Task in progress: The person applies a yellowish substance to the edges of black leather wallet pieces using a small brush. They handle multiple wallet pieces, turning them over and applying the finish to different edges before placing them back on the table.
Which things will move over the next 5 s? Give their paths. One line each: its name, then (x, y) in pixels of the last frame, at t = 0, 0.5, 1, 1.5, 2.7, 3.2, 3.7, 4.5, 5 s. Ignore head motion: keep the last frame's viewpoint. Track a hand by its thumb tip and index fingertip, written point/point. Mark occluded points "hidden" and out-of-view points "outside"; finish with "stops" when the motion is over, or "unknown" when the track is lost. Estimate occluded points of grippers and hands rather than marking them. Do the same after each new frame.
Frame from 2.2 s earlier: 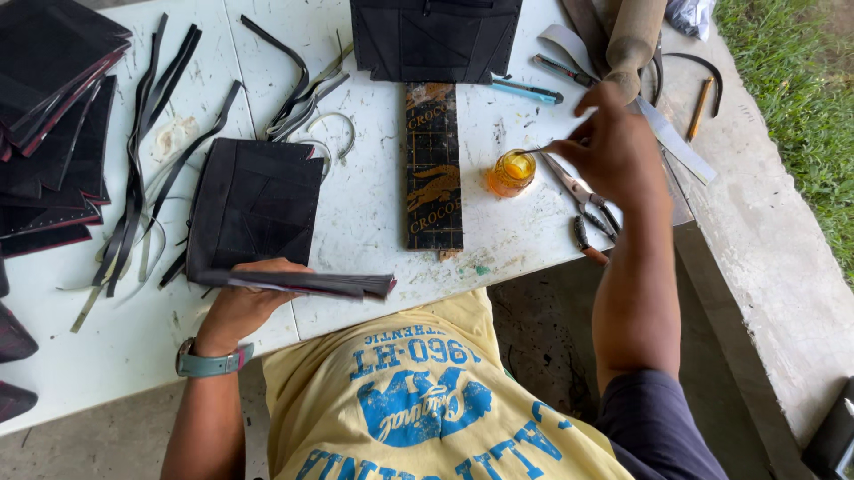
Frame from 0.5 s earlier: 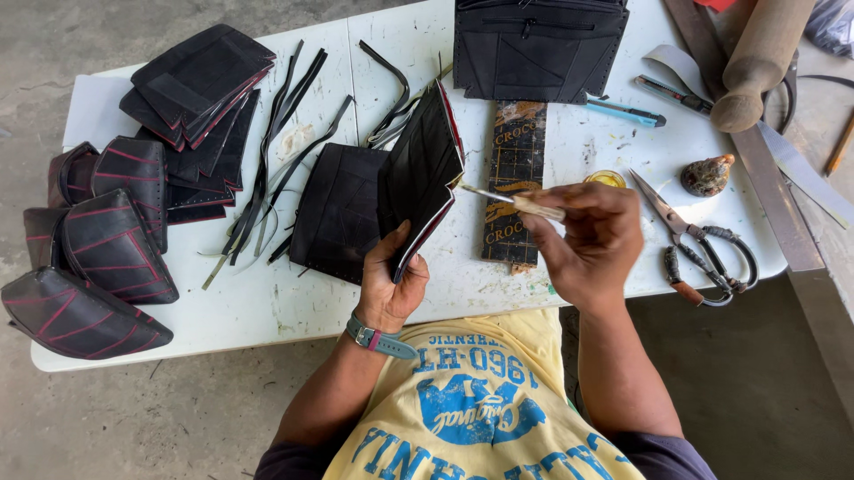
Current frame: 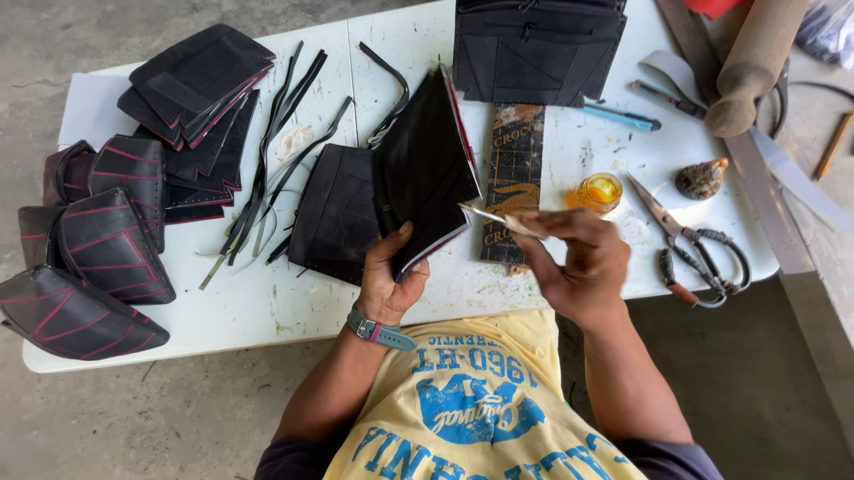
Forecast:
bunch of black leather wallet panels: (427, 171) (411, 150) (409, 152) (405, 150) (408, 152) (322, 146) (461, 179) (374, 141) (387, 147)
small wooden-handled brush: (507, 221) (494, 243) (505, 269) (504, 277) (497, 244) (500, 226) (490, 221) (499, 244) (485, 247)
left hand: (403, 225)/(405, 215) (407, 221)/(409, 192) (405, 221)/(408, 191) (404, 219)/(406, 190) (409, 217)/(409, 195) (365, 222)/(349, 199) (410, 239)/(397, 222) (381, 218)/(381, 186) (384, 225)/(388, 194)
right hand: (524, 243)/(564, 229) (519, 251)/(550, 221) (537, 255)/(544, 226) (526, 276)/(559, 242) (512, 250)/(545, 261) (505, 243)/(542, 232) (484, 230)/(504, 228) (519, 252)/(564, 213) (502, 254)/(538, 222)

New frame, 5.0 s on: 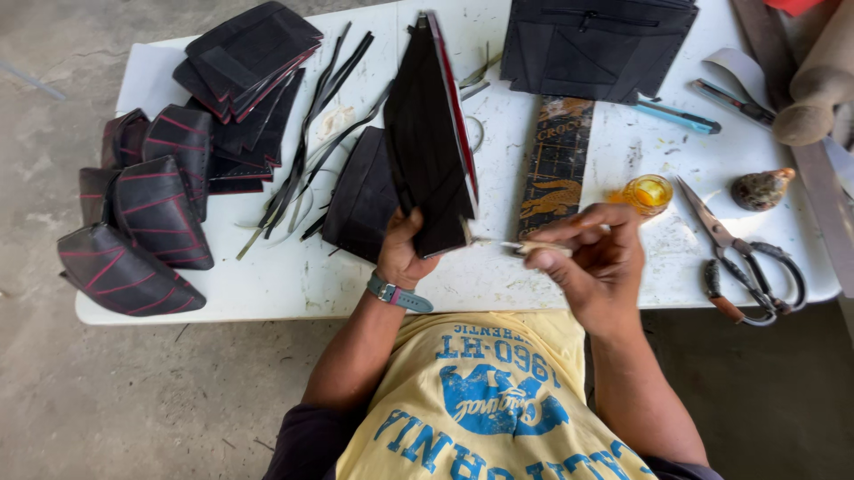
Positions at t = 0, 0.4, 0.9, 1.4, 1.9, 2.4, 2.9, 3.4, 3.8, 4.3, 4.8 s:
bunch of black leather wallet panels: (430, 136) (421, 145) (478, 139) (471, 120) (443, 131) (451, 116) (459, 123) (464, 131) (468, 142) (466, 146) (466, 150)
small wooden-handled brush: (523, 245) (691, 196) (689, 221) (638, 217) (588, 185) (610, 199) (557, 245) (548, 266) (544, 273) (560, 310) (550, 277)
left hand: (420, 215)/(426, 184) (428, 230)/(429, 191) (462, 226)/(476, 192) (474, 206)/(478, 170) (486, 216)/(484, 169) (463, 212)/(458, 159) (462, 221)/(468, 185) (460, 222)/(475, 196) (466, 230)/(478, 200) stops
right hand: (541, 254)/(583, 224) (709, 203)/(749, 171) (703, 228)/(742, 206) (657, 231)/(695, 211) (572, 200)/(630, 158) (623, 210)/(660, 176) (575, 259)/(615, 220) (563, 277)/(608, 249) (560, 291)/(601, 270) (592, 318)/(631, 289) (570, 287)/(610, 269)

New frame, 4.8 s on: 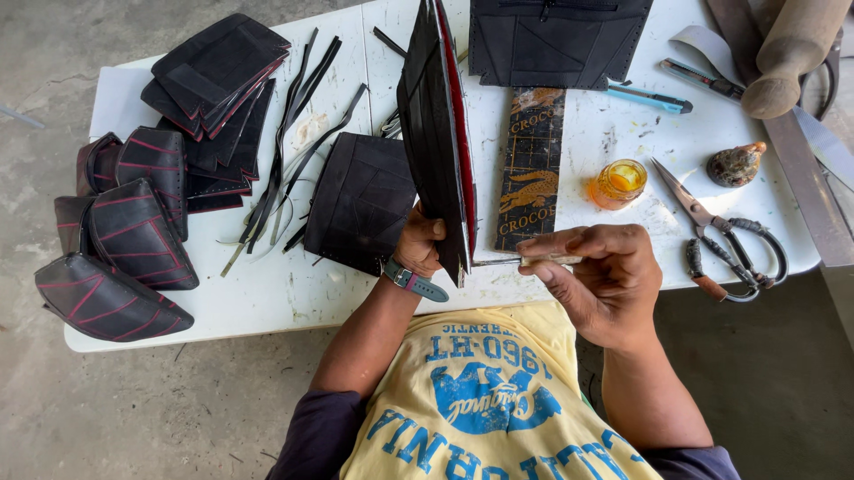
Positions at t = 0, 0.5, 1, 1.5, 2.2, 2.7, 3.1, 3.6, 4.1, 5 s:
bunch of black leather wallet panels: (438, 140) (436, 139) (459, 148) (455, 144) (454, 145) (449, 145) (403, 130) (428, 140) (432, 141) (436, 140)
small wooden-handled brush: (526, 261) (677, 219) (646, 178) (568, 274) (542, 274) (551, 284) (710, 193) (686, 200) (647, 210) (647, 210)
left hand: (444, 227)/(455, 191) (439, 230)/(447, 202) (462, 236)/(470, 205) (459, 224)/(468, 190) (459, 223)/(470, 190) (451, 224)/(461, 193) (425, 221)/(432, 201) (440, 227)/(443, 196) (447, 223)/(456, 194) (453, 225)/(463, 194)
right hand: (547, 270)/(584, 249) (677, 230)/(721, 205) (631, 178)/(652, 148) (595, 269)/(638, 242) (566, 280)/(608, 260) (585, 289)/(624, 278) (703, 186)/(733, 171) (625, 206)/(624, 189) (497, 302)/(520, 261) (478, 267)/(506, 258)

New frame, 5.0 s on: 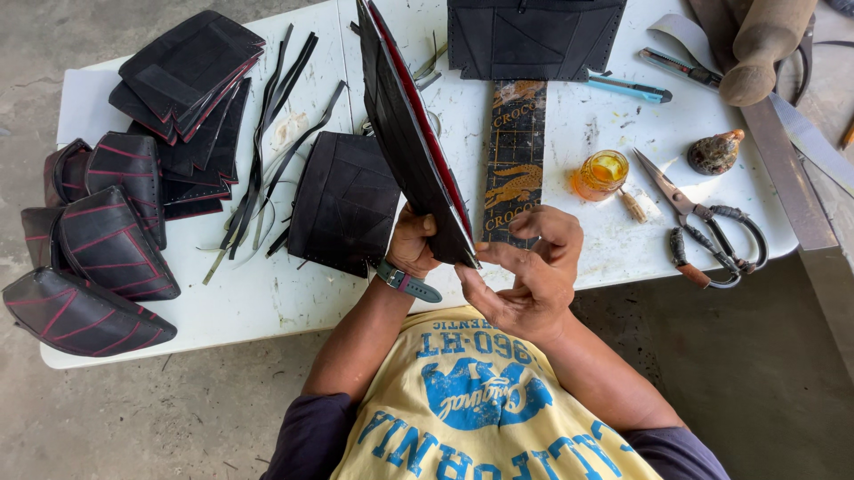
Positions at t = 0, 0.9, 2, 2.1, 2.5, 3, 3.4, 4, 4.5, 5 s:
bunch of black leather wallet panels: (414, 136) (406, 137) (458, 186) (483, 213) (495, 239) (481, 229) (427, 172) (482, 194) (489, 194) (486, 183)
left hand: (434, 222)/(442, 191) (412, 225)/(408, 183) (414, 196)/(423, 175) (438, 209)/(441, 192) (454, 232)/(467, 207) (444, 227)/(430, 213) (416, 193)/(410, 165) (442, 222)/(451, 194) (449, 222)/(461, 195) (441, 215)/(456, 187)
right hand: (460, 264)/(488, 254) (589, 216)/(632, 180) (637, 214)/(640, 168) (686, 230)/(630, 183) (581, 202)/(512, 177) (578, 253)/(530, 203) (599, 203)/(600, 170) (623, 245)/(637, 169) (563, 259)/(553, 169) (525, 282)/(499, 216)

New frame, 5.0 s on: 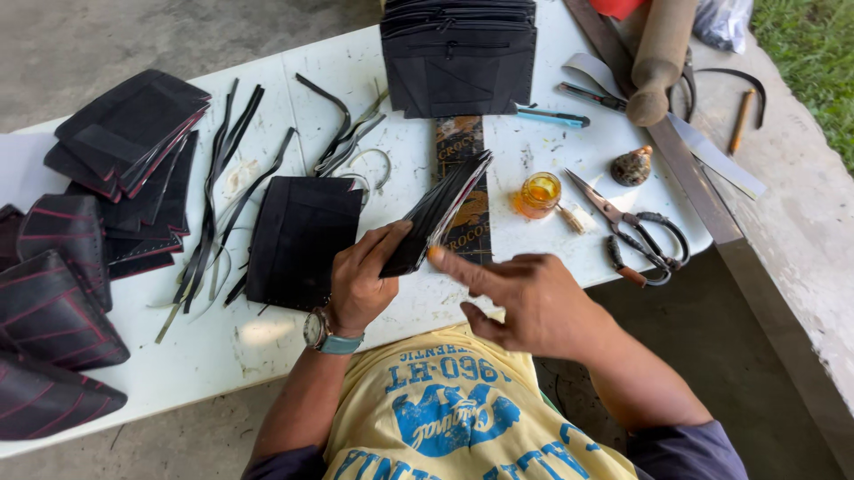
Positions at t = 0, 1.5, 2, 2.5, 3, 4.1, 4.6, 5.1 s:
bunch of black leather wallet panels: (432, 213) (431, 216) (354, 198) (334, 221) (418, 260) (424, 249) (417, 263) (416, 241)
left hand: (394, 247)/(404, 219) (390, 250)/(404, 222) (347, 222)/(324, 204) (332, 227)/(332, 194) (407, 245)/(414, 211) (411, 240)/(423, 210) (409, 249)/(421, 219) (403, 239)/(413, 213)
right hand: (478, 303)/(446, 241) (494, 257)/(454, 220) (541, 223)/(541, 172) (541, 228)/(532, 211) (549, 257)/(538, 188) (484, 312)/(440, 285) (517, 218)/(487, 175) (464, 321)/(419, 294)

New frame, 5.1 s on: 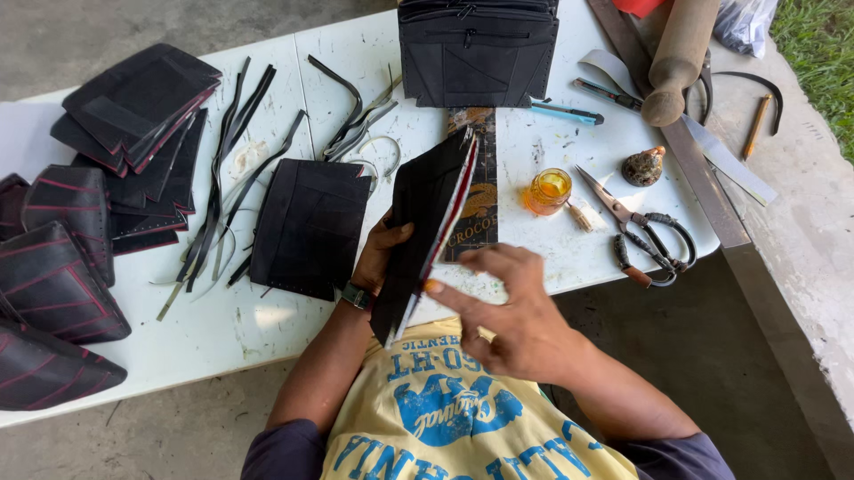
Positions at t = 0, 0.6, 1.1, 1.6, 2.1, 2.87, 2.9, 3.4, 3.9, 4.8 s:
bunch of black leather wallet panels: (424, 229) (427, 228) (418, 180) (469, 146) (366, 161) (406, 166) (407, 165) (450, 166) (436, 157) (435, 155)
left hand: (412, 226)/(423, 201) (411, 222)/(422, 194) (371, 214)/(364, 148) (341, 313)/(352, 235) (368, 219)/(363, 177) (397, 208)/(403, 185) (399, 206)/(406, 185) (428, 204)/(440, 171) (420, 202)/(432, 174) (421, 201)/(433, 178)
right hand: (472, 311)/(431, 281) (488, 278)/(456, 238) (476, 251)/(511, 163) (510, 236)/(537, 154) (561, 220)/(562, 180) (569, 221)/(567, 196) (569, 222)/(568, 197) (525, 214)/(508, 123) (483, 310)/(455, 259) (504, 281)/(474, 251)

